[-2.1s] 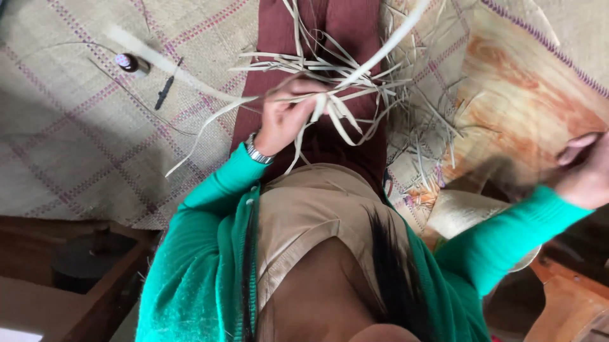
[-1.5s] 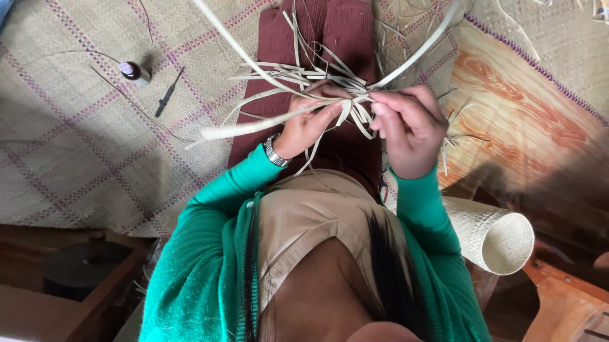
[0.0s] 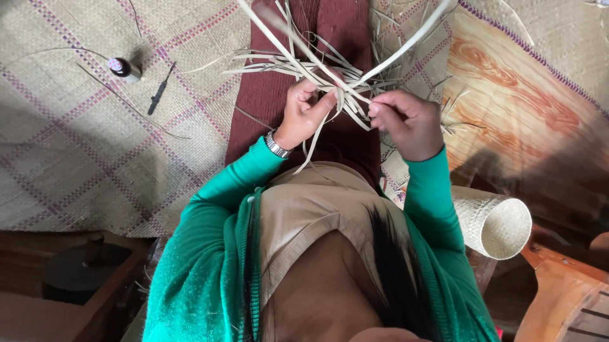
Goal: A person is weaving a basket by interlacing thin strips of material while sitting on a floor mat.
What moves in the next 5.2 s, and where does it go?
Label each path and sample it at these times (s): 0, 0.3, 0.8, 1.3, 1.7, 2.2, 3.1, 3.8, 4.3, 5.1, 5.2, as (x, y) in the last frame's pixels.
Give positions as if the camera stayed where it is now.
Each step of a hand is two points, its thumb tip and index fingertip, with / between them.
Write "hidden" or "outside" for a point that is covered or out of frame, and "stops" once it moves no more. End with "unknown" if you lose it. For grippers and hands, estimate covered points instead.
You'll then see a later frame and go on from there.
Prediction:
partly woven piece of pale strips: (342, 90) (353, 99) (347, 95) (340, 89) (342, 96) (341, 100) (342, 95) (343, 102) (314, 113) (299, 128) (298, 129)
left hand: (335, 98)/(339, 90) (349, 103)/(358, 93) (347, 106)/(355, 90) (335, 94)/(338, 79) (338, 105)/(342, 97) (337, 102)/(340, 97) (338, 100)/(342, 94) (337, 106)/(341, 104) (309, 117)/(315, 116) (297, 131)/(299, 130) (297, 132)/(299, 130)
right hand: (375, 108)/(371, 108) (368, 87)/(374, 86) (330, 66)/(332, 60) (383, 84)/(389, 75) (345, 96)/(350, 94) (349, 98)/(353, 101) (355, 93)/(351, 90) (352, 99)/(351, 97) (348, 97)/(348, 91) (298, 101)/(297, 93) (301, 98)/(297, 90)

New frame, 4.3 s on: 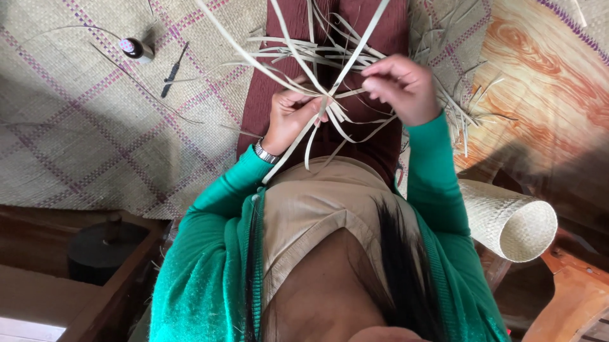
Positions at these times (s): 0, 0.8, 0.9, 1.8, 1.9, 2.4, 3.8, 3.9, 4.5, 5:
partly woven piece of pale strips: (327, 98) (311, 115) (310, 115) (310, 118) (307, 115) (309, 102) (319, 87) (321, 87) (334, 79) (341, 80)
long pale weaving strip: hidden hidden hidden hidden hidden outside (462, 37) (459, 35) (350, 85) (351, 83)
left hand: (322, 102)/(329, 101) (309, 118)/(311, 116) (309, 119)/(311, 117) (307, 123)/(309, 122) (304, 121)/(307, 120) (302, 108)/(307, 104) (313, 92)/(319, 90) (315, 91)/(321, 87) (331, 85)/(333, 78) (333, 85)/(339, 84)
right hand: (367, 81)/(366, 74) (311, 82)/(311, 73) (316, 79)/(311, 70) (277, 29)/(274, 28) (267, 27)/(269, 34) outside (460, 39)/(481, 36) (457, 50)/(476, 21) (357, 88)/(354, 82) (357, 83)/(355, 79)

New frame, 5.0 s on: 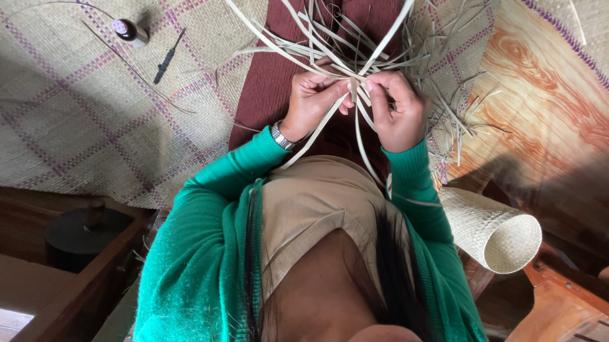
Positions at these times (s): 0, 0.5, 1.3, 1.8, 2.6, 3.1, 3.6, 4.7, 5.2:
partly woven piece of pale strips: (356, 82) (352, 83) (358, 86) (363, 79) (362, 68) (363, 66) (373, 68) (367, 80) (358, 71)
left hand: (346, 86)/(351, 86) (348, 85)/(351, 82) (355, 93)/(358, 87) (361, 86)/(363, 82) (361, 70)/(364, 81) (360, 75)/(356, 81) (369, 73)/(362, 88) (366, 86)/(363, 96) (362, 74)/(364, 84)
right hand: (373, 86)/(371, 82) (368, 87)/(363, 88) (372, 81)/(368, 81) (372, 77)/(373, 72) (370, 67)/(374, 62) (370, 67)/(375, 59) (382, 65)/(390, 61) (383, 62)/(372, 54) (369, 61)/(366, 56)

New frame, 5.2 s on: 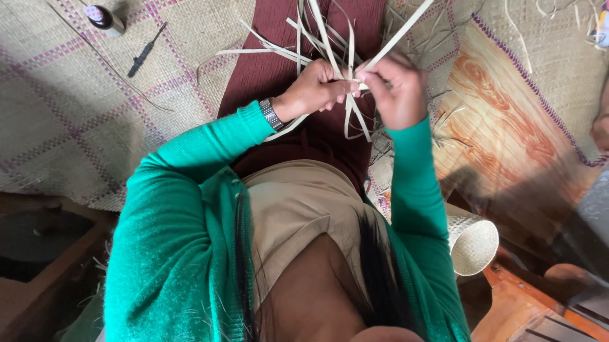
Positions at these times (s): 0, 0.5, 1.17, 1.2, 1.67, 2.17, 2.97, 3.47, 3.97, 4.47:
partly woven piece of pale strips: (352, 84) (343, 81) (333, 57) (333, 56) (312, 41) (127, 16) (205, 36) (242, 56) (253, 60) (251, 56)
left hand: (354, 87)/(356, 97) (337, 92)/(340, 100) (318, 66)/(337, 67) (317, 64)/(337, 62) (306, 47)/(321, 48) (130, 6)/(155, 25) (204, 39)/(222, 44) (242, 57)/(255, 66) (250, 61)/(263, 69) (245, 56)/(262, 65)
right hand: (363, 75)/(362, 70) (336, 82)/(339, 69) (322, 104)/(323, 106) (321, 106)/(323, 108) (295, 119)/(297, 122) (387, 113)/(389, 107) (412, 91)/(418, 82) (388, 86)/(378, 94) (380, 77)/(374, 92) (389, 102)/(395, 106)

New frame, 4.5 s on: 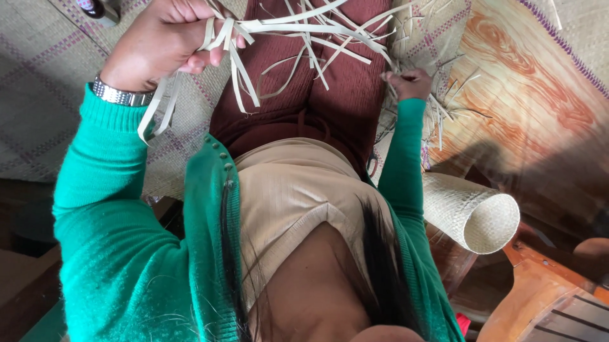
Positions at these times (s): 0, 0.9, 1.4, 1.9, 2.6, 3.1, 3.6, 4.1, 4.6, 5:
partly woven piece of pale strips: (226, 28) (293, 53) (321, 70) (342, 75) (350, 69) (351, 75) (319, 72) (320, 80) (321, 82) (316, 82)
long pale weaving strip: (400, 76) (475, 59) (434, 60) (445, 58) (354, 65) (346, 73) hidden hidden hidden hidden
pile of pale strip offcuts: (426, 95) (426, 95) (426, 95) (426, 95) (426, 95) (426, 95) (426, 95) (426, 95) (426, 95) (418, 84)
left hand: (220, 29)/(239, 37) (281, 54)/(299, 62) (318, 70)/(324, 81) (340, 77)/(342, 90) (338, 73)/(335, 91) (336, 79)/(340, 95) (315, 74)/(319, 86) (319, 82)/(317, 96) (315, 86)/(316, 99) (296, 84)/(310, 97)
right hand: (396, 72)/(402, 76) (469, 63)/(462, 63) (428, 63)/(444, 53) (451, 55)/(449, 57) (362, 64)/(367, 68) (365, 76)/(362, 66) (423, 102)/(424, 102) (392, 111)/(388, 114) (383, 96)/(389, 98) (419, 80)/(424, 86)

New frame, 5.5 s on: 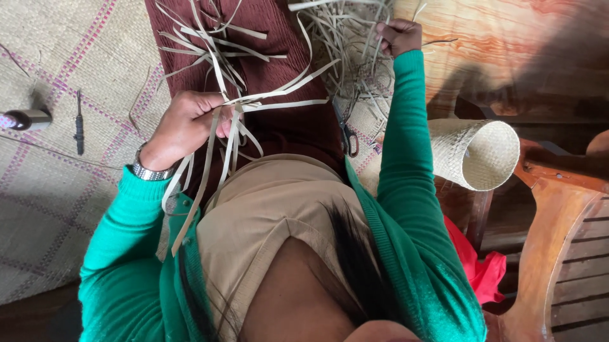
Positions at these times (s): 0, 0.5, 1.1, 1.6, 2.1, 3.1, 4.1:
pile of pale strip offcuts: (354, 43) (362, 43) (362, 43) (367, 57) (348, 53) (353, 42) (374, 30)
right hand: (381, 24)/(383, 25) (368, 47)/(372, 44) (378, 66)/(381, 66) (400, 83)/(403, 80) (419, 51)/(417, 46) (322, 53)/(337, 42) outside

